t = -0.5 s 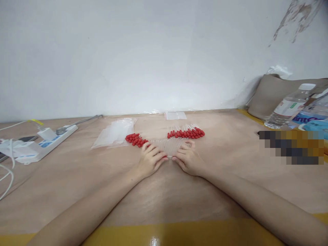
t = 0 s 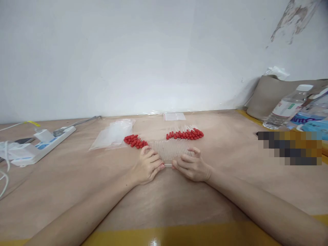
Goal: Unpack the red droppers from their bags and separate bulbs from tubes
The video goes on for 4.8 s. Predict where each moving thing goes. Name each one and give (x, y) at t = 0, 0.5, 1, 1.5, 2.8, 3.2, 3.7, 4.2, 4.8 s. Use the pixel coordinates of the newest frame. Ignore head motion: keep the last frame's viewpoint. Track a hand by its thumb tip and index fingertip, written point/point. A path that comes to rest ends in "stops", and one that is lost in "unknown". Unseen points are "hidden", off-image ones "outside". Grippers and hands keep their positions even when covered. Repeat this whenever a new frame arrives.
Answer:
red dropper bulb: (162, 165) (150, 159) (136, 131) (128, 131) hidden hidden hidden hidden hidden
clear dropper tube: (169, 165) (179, 155) (195, 141) (192, 144) hidden hidden hidden hidden hidden
red dropper bulb: (168, 137) (168, 137) (168, 137) (168, 137) (159, 133) (157, 160) (161, 161) (165, 164) (150, 145)
clear dropper tube: hidden hidden hidden hidden (163, 123) (170, 154) (170, 162) (170, 164) (193, 139)
left hand: (163, 165)/(163, 165) (149, 157)/(149, 165) (137, 133)/(135, 130) (136, 130)/(133, 134) (157, 137)/(155, 137) (154, 162)/(155, 160) (160, 164)/(161, 158) (166, 165)/(166, 164) (141, 149)/(146, 149)
right hand: (176, 165)/(173, 168) (187, 157)/(182, 158) (200, 145)/(196, 144) (194, 146)/(193, 149) (192, 142)/(192, 140) (182, 157)/(178, 147) (174, 163)/(172, 162) (175, 165)/(175, 166) (197, 142)/(195, 145)

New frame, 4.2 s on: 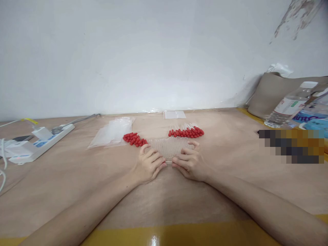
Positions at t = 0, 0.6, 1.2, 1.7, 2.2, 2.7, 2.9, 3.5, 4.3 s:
red dropper bulb: (164, 163) (149, 143) (138, 128) (141, 135) (139, 136) hidden hidden hidden hidden
clear dropper tube: (170, 163) (193, 137) (192, 142) hidden hidden hidden hidden hidden hidden
red dropper bulb: hidden hidden hidden hidden (170, 134) (170, 134) (170, 134) (171, 131) (161, 156)
left hand: (165, 163)/(165, 162) (140, 147)/(145, 147) (140, 130)/(137, 124) (145, 137)/(141, 138) (144, 138)/(142, 138) (147, 149)/(147, 143) (149, 146)/(148, 139) (172, 134)/(166, 135) (159, 157)/(158, 156)
right hand: (175, 163)/(174, 164) (197, 140)/(195, 143) (193, 144)/(192, 143) (191, 144)/(192, 146) (192, 144)/(193, 146) (192, 144)/(193, 145) (192, 144)/(193, 146) (196, 141)/(196, 149) (179, 158)/(175, 149)

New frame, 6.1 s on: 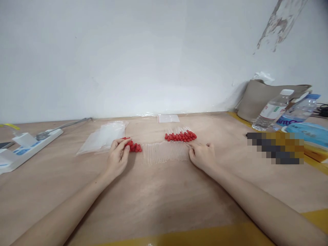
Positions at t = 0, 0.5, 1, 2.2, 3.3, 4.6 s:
red dropper bulb: hidden hidden hidden (161, 127) (159, 168) (140, 154)
clear dropper tube: hidden hidden hidden (159, 119) (164, 168) (180, 146)
left hand: (129, 146)/(132, 139) (124, 140)/(124, 137) (139, 145)/(137, 146) (162, 130)/(160, 133) (158, 170)/(161, 166) (137, 156)/(143, 155)
right hand: (193, 148)/(189, 146) (191, 151)/(188, 152) (189, 150)/(185, 151) (192, 143)/(189, 146) (167, 168)/(164, 167) (184, 151)/(178, 146)

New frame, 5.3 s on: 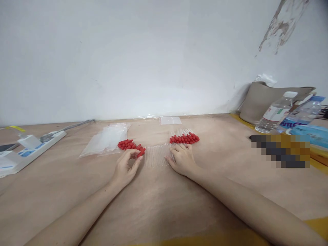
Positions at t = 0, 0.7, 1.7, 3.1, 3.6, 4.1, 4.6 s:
red dropper bulb: (140, 154) (185, 150) (192, 147) (200, 147) (200, 147) hidden hidden
red dropper bulb: hidden hidden (177, 132) (171, 165) (169, 168) (188, 147) (200, 146)
clear dropper tube: hidden hidden hidden (165, 166) (162, 168) (151, 149) (145, 152)
left hand: (140, 158)/(139, 153) (174, 160)/(171, 154) (181, 130)/(178, 134) (160, 166)/(164, 163) (158, 168)/(158, 169) (139, 156)/(143, 154) (142, 156)/(146, 156)
right hand: (167, 156)/(171, 153) (188, 152)/(185, 150) (193, 149)/(193, 149) (173, 165)/(170, 164) (172, 168)/(170, 167) (191, 149)/(187, 147) (197, 147)/(198, 146)

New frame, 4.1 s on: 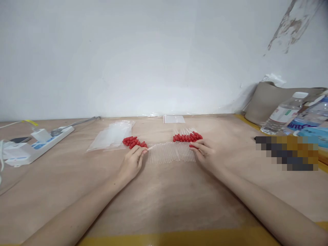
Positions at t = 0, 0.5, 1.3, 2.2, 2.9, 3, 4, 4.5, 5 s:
red dropper bulb: (192, 146) (204, 145) hidden hidden hidden hidden hidden hidden hidden
clear dropper tube: (155, 146) (149, 149) hidden hidden hidden hidden hidden hidden hidden
red dropper bulb: hidden hidden (197, 136) (182, 154) (170, 162) (170, 163) (168, 167) (174, 161) (202, 138)
clear dropper tube: hidden hidden hidden (167, 153) (164, 162) (164, 163) (164, 165) (162, 163) (152, 145)
left hand: (143, 152)/(148, 150) (146, 152)/(150, 152) (153, 161)/(154, 154) (153, 157)/(155, 147) (161, 162)/(162, 161) (161, 162)/(161, 162) (162, 164)/(161, 166) (155, 161)/(155, 164) (148, 149)/(153, 144)
right hand: (195, 148)/(191, 145) (201, 146)/(202, 145) (198, 131)/(199, 133) (182, 154)/(181, 154) (171, 162)/(172, 162) (172, 162)/(174, 163) (169, 166)/(167, 165) (181, 161)/(174, 162) (201, 137)/(202, 135)

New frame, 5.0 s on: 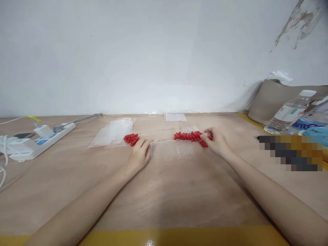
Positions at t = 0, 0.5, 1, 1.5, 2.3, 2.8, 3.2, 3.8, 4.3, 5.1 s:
clear dropper tube: (152, 143) (154, 151) hidden hidden hidden hidden hidden hidden hidden hidden
red dropper bulb: hidden hidden hidden (191, 135) (179, 153) (173, 158) (173, 160) (192, 139) (206, 134) (204, 139)
clear dropper tube: hidden hidden hidden hidden (169, 153) (168, 158) (167, 160) (153, 145) (154, 145) hidden
left hand: (149, 146)/(154, 142) (154, 155)/(157, 152) (157, 162)/(160, 149) (155, 161)/(158, 150) (164, 156)/(169, 149) (166, 158)/(166, 157) (164, 160)/(164, 161) (150, 150)/(155, 145) (152, 148)/(155, 151) (158, 161)/(161, 151)
right hand: (202, 135)/(203, 134) (200, 144)/(195, 141) (200, 141)/(199, 141) (191, 131)/(194, 132) (177, 155)/(176, 151) (173, 159)/(171, 158) (176, 159)/(171, 159) (194, 143)/(189, 138) (206, 137)/(207, 137) (203, 139)/(204, 140)

